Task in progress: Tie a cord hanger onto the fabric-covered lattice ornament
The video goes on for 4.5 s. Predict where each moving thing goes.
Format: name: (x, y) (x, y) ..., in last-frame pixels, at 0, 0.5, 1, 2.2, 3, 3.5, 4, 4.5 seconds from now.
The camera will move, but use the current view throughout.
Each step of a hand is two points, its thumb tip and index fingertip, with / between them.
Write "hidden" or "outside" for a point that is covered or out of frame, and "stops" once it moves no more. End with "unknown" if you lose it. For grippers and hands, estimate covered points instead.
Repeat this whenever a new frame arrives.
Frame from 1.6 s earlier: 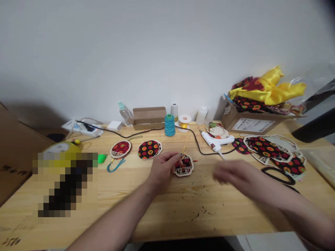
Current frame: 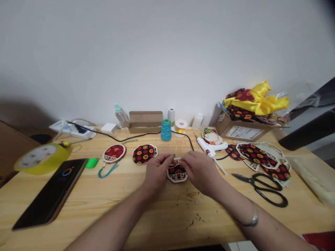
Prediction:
thin yellow cord: (175, 154) (178, 161) (181, 158) (180, 158) stops
left hand: (175, 156)/(177, 162) (183, 167)/(187, 171) (177, 160)/(180, 165) (176, 161)/(180, 163) (178, 160)/(180, 165) (175, 157)/(178, 162) (176, 158)/(178, 164) (177, 160)/(179, 166)
right hand: (182, 162)/(183, 167) (185, 163)/(183, 169) (181, 159)/(180, 164) (184, 167)/(181, 168) (181, 159)/(180, 164) (180, 159)/(176, 159) stops

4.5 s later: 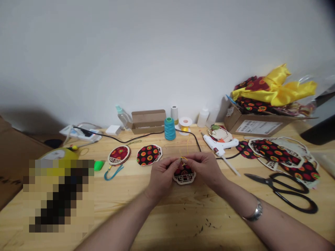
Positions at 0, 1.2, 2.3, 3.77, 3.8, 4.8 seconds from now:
left hand: (181, 161)/(184, 167) (182, 163)/(185, 158) (183, 161)/(184, 165) (180, 158)/(180, 161) (180, 158)/(180, 161) (185, 167)/(190, 166)
right hand: (182, 160)/(179, 160) (183, 159)/(182, 160) (183, 158)/(182, 161) (182, 164)/(177, 167) (182, 165)/(177, 167) (188, 168)/(187, 170)

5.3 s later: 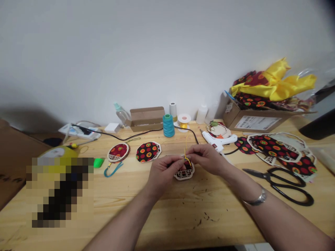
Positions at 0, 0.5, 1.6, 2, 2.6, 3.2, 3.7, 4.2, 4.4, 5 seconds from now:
thin yellow cord: (186, 158) (178, 152) (184, 158) (185, 155) (179, 153) (178, 153) (183, 158) (185, 155) (180, 154) (179, 155)
left hand: (184, 161)/(187, 163) (176, 155)/(178, 156) (188, 166)/(194, 167) (183, 161)/(186, 165) (178, 156)/(179, 159) (176, 156)/(178, 159) (182, 163)/(187, 164) (181, 162)/(186, 162) (177, 158)/(182, 158) (177, 157)/(179, 158)
right hand: (187, 157)/(185, 161) (182, 162)/(182, 168) (189, 159)/(186, 162) (187, 155)/(185, 160) (185, 158)/(184, 163) (184, 165)/(186, 172) (188, 165)/(186, 167) (186, 156)/(186, 162) (184, 158)/(185, 165) (185, 164)/(185, 171)

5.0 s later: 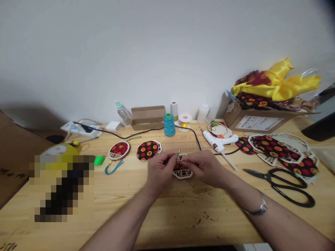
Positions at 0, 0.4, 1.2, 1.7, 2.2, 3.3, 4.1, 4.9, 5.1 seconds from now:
thin yellow cord: (180, 153) (182, 156) (181, 154) (180, 153) (183, 156) (179, 153) (185, 158) (180, 153) (180, 153)
left hand: (177, 156)/(180, 156) (180, 159)/(185, 160) (178, 156)/(181, 159) (178, 155)/(180, 158) (183, 161)/(188, 162) (178, 156)/(180, 158) (187, 165)/(191, 167) (178, 155)/(180, 158) (179, 156)/(180, 158)
right hand: (185, 163)/(185, 170) (186, 165)/(184, 166) (185, 160)/(184, 166) (184, 163)/(183, 167) (188, 162)/(186, 163) (184, 161)/(182, 166) (189, 156)/(186, 158) (183, 160)/(180, 166) (183, 161)/(181, 168)

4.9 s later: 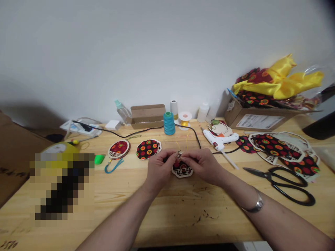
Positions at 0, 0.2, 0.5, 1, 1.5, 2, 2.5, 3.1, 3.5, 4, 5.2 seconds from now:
thin yellow cord: (180, 151) (179, 152) (178, 151) (176, 149) (181, 151) (186, 151) (186, 152) (187, 151) (184, 153) (183, 153) (176, 148)
left hand: (178, 154)/(180, 157) (179, 155)/(180, 157) (178, 153)/(179, 153) (176, 150)/(177, 153) (182, 156)/(183, 158) (184, 158)/(184, 161) (183, 157)/(184, 160) (179, 159)/(184, 156) (179, 162)/(185, 157) (179, 161)/(185, 157) (178, 151)/(178, 151)
right hand: (182, 158)/(180, 165) (183, 160)/(180, 166) (182, 160)/(181, 164) (181, 158)/(178, 163) (183, 153)/(182, 158) (185, 149)/(187, 154) (185, 149)/(184, 150) (192, 152)/(188, 148) (184, 156)/(181, 159) (184, 154)/(188, 164) (177, 167)/(173, 147)

